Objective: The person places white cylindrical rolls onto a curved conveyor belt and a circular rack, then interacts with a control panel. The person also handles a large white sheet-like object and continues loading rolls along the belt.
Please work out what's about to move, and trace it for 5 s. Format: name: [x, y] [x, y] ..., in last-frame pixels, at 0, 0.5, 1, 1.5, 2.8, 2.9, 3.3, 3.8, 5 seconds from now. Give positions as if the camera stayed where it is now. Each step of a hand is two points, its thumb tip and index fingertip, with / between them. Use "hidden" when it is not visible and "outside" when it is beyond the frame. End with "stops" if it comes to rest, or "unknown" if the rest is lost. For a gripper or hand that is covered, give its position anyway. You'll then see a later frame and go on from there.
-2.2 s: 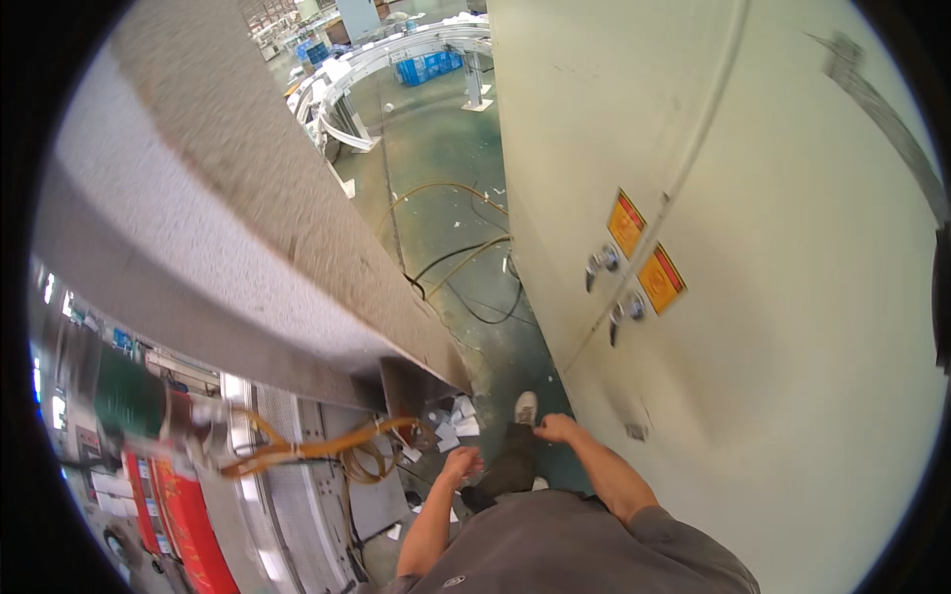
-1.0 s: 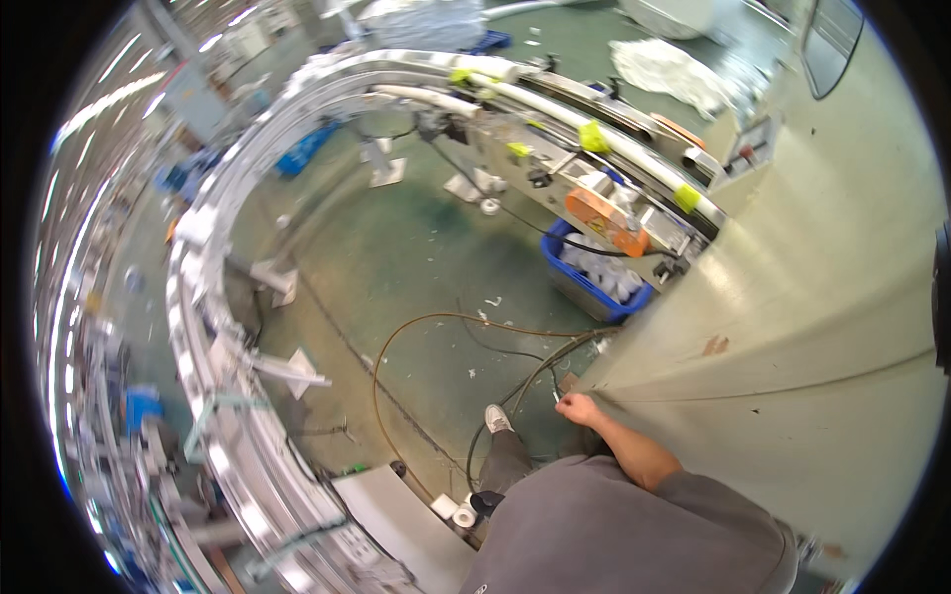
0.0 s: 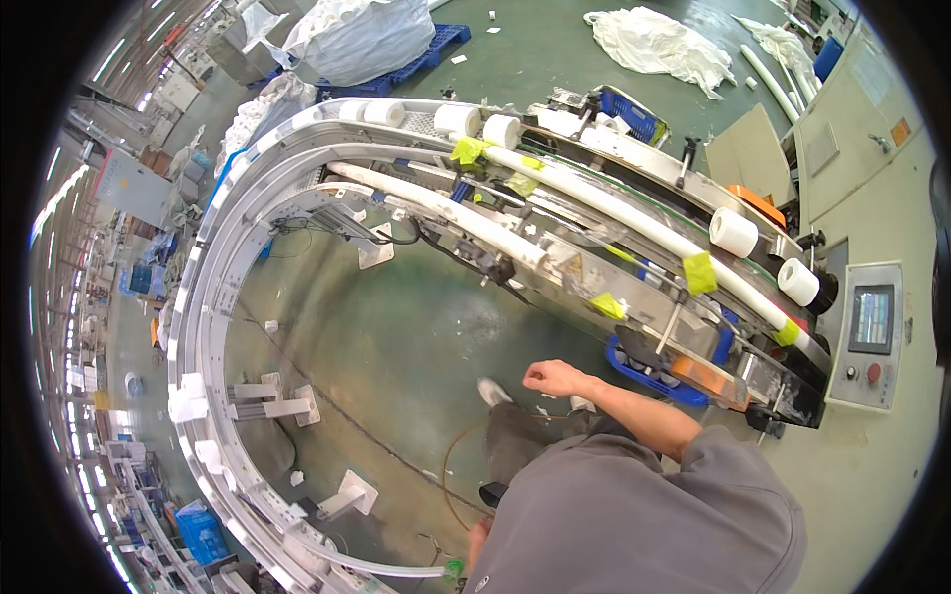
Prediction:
white toilet paper roll: [798, 282] [798, 282] [504, 161] [314, 232] [287, 243] [284, 244] [286, 246] [245, 228] [241, 194]
left hand: [475, 504]/[480, 507] [335, 370]/[338, 371] [290, 252]/[297, 257] [248, 192]/[258, 191] [226, 193]/[238, 189] [227, 197]/[239, 192] [232, 199]/[244, 194] [214, 198]/[223, 196] [227, 195]/[230, 195]
right hand: [526, 382]/[528, 379] [490, 154]/[497, 153] [414, 118]/[437, 102] [253, 181]/[265, 172] [219, 190]/[227, 185] [218, 190]/[224, 186] [232, 181]/[236, 183] [249, 186]/[252, 191] [265, 209]/[269, 213]

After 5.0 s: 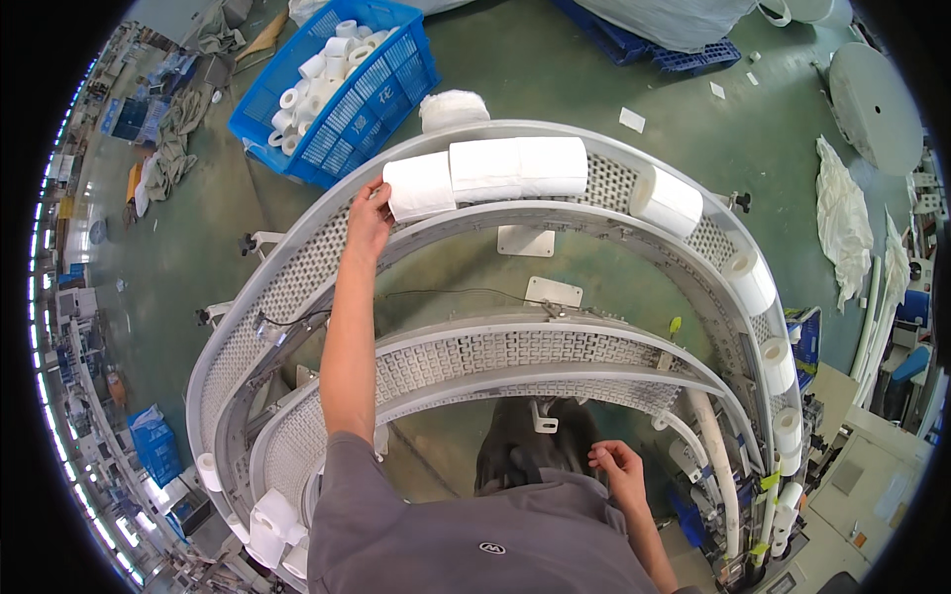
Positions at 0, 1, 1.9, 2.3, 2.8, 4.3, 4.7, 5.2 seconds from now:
white toilet paper roll: [419, 187] [268, 50] hidden hidden hidden hidden hidden hidden
white toilet paper roll: [484, 169] [484, 169] [397, 195] [410, 186] [420, 178] hidden hidden hidden
row of white toilet paper rolls: hidden hidden hidden hidden hidden [498, 166] [440, 179] [418, 199]
left hand: [385, 183]/[386, 174] [286, 125]/[261, 121] [362, 196]/[353, 186] [376, 179]/[371, 177] [373, 166]/[368, 167] [267, 139]/[250, 126] [379, 200]/[364, 188] [338, 219]/[337, 225]
right hand: [601, 449]/[595, 447] [618, 421]/[612, 420] [623, 346]/[621, 334] [743, 225]/[745, 209] [766, 245]/[763, 232] [477, 198]/[460, 146] [522, 187]/[513, 127] [536, 190]/[508, 140]

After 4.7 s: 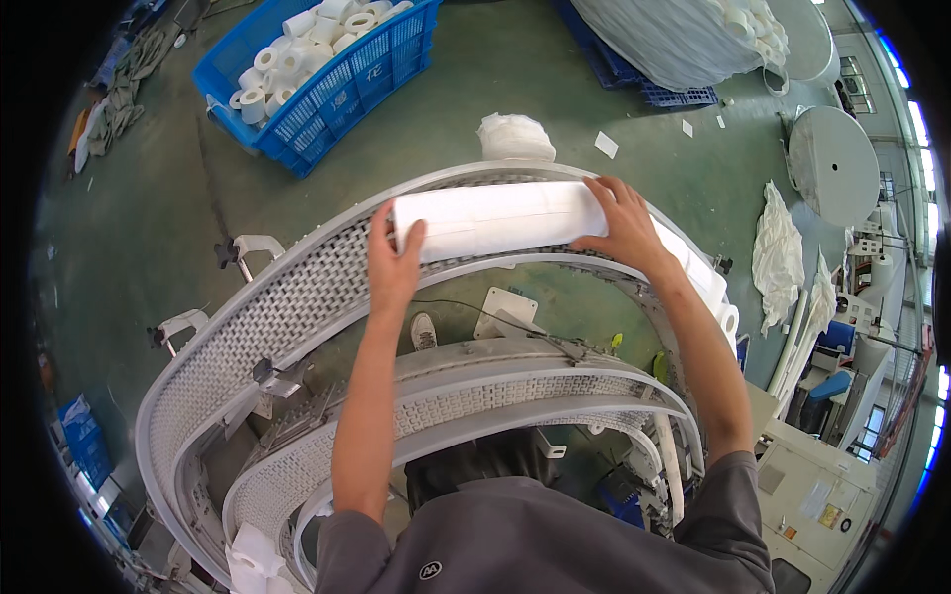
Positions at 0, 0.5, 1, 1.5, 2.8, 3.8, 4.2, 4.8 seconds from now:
row of white toilet paper rolls: [498, 217] [461, 230] [444, 235] [372, 254] [178, 422] stops
left hand: [421, 225]/[395, 203] [361, 237]/[346, 239] [360, 237]/[346, 239] [309, 307]/[266, 298] [406, 278]/[395, 236] [213, 436]/[207, 427] [282, 533]/[276, 526] outside
right hand: [578, 243]/[584, 181] [578, 240]/[567, 187] [544, 238]/[522, 184] [493, 242]/[456, 177] [457, 256]/[437, 194] [456, 286]/[441, 251] [366, 482]/[352, 478] [254, 549]/[247, 540]

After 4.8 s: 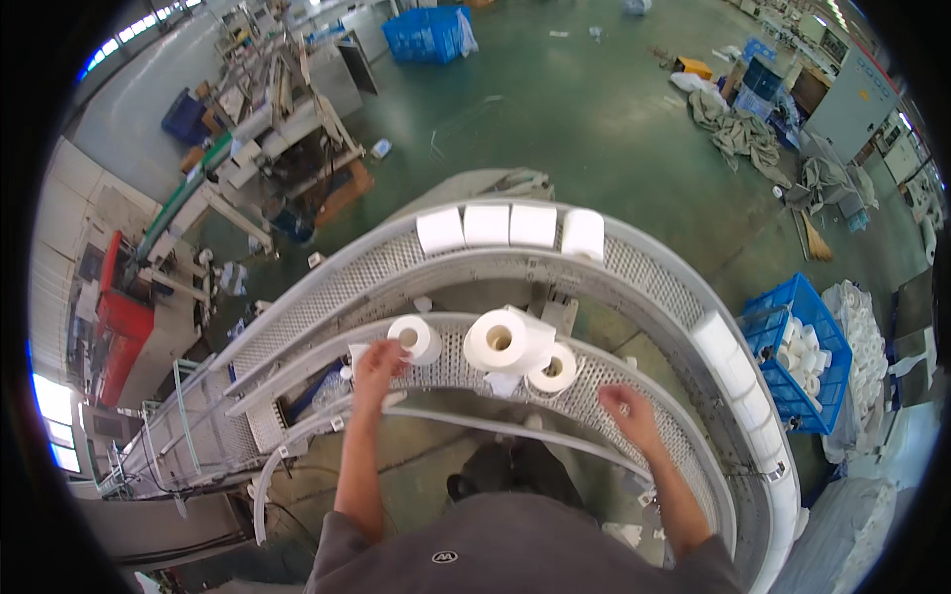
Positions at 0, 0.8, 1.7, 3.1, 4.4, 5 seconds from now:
row of white toilet paper rolls: [508, 227] [449, 300] [441, 325] [343, 335] [284, 369] [305, 366]
left hand: [396, 347]/[401, 343] [329, 304]/[322, 296] [302, 307]/[309, 306] [256, 339]/[257, 346] [211, 380]/[211, 380] [206, 385]/[206, 383]
right hand: [605, 399]/[605, 388] [442, 243]/[468, 239] [438, 208]/[434, 187] [333, 331]/[358, 331] [358, 286]/[352, 264] [371, 267]/[373, 247]

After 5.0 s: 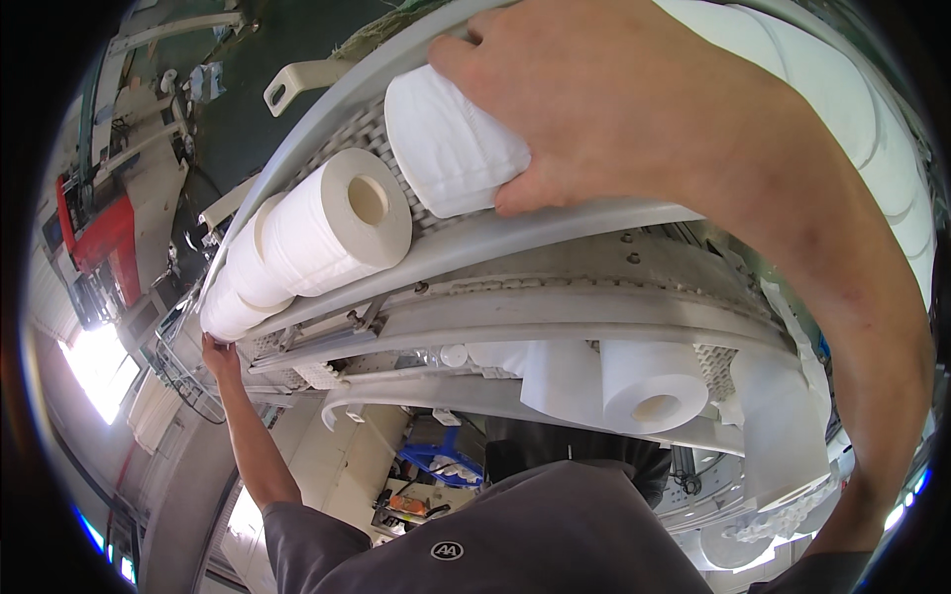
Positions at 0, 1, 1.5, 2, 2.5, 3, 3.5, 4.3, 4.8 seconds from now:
row of white toilet paper rolls: [327, 223] [422, 155] [271, 242] hidden hidden hidden hidden hidden hidden
white toilet paper roll: hidden hidden hidden hidden [853, 533] [886, 371] [897, 440] hidden hidden
left hand: [206, 332]/[205, 322] [321, 298]/[263, 222] [214, 355]/[153, 325] unknown
right hand: [521, 161]/[517, 63] [763, 164]/[728, 36] [710, 208]/outside unknown

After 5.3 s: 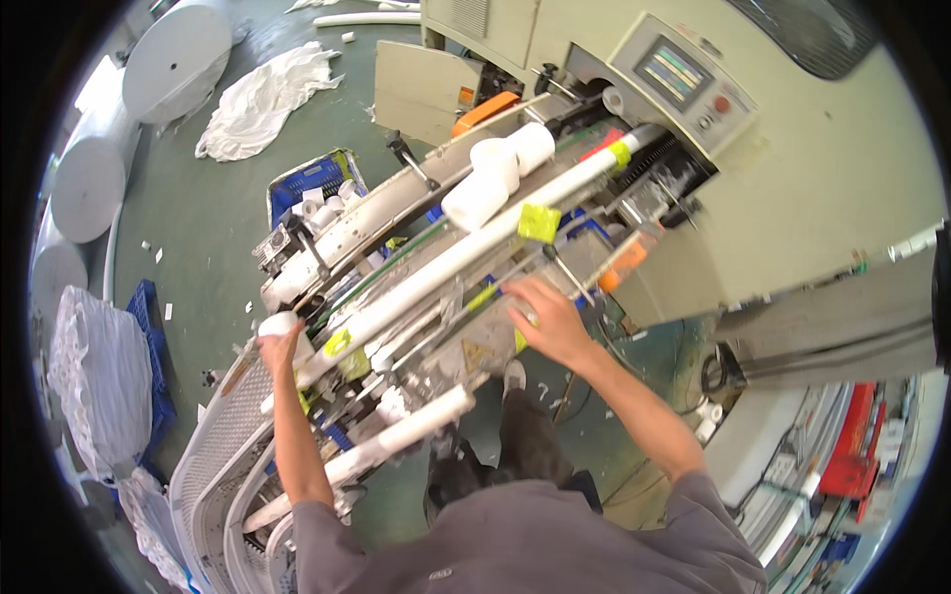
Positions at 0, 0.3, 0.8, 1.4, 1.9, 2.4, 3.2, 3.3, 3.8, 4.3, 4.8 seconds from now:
white toilet paper roll: [284, 339] [239, 361] [344, 447] [332, 478] [331, 488] [279, 390] hidden hidden hidden hidden hidden
white toilet paper roll: [495, 162] [435, 198] [325, 286] [229, 372] [229, 372] [229, 372] hidden hidden hidden hidden hidden
white toilet paper roll: [530, 147] [530, 147] [530, 147] [358, 241] [253, 344] [253, 344] hidden hidden hidden hidden hidden
left hand: [297, 325]/[260, 340] [241, 358]/[222, 359] [354, 459]/[333, 452] [344, 488]/[331, 470] [345, 492]/[331, 477] [343, 417]/[249, 391] [659, 135]/[654, 111] [670, 124]/[665, 97] [669, 111]/[665, 85] [657, 90]/[647, 67] [654, 94]/[644, 69]
right hand: [510, 316]/[504, 292] [423, 250]/[392, 219] [356, 313]/[340, 288] [415, 213]/[418, 218] [366, 247]/[378, 224] [455, 384]/[441, 359] [790, 124]/[793, 98] [787, 126]/[792, 100] [791, 127]/[797, 104] stops

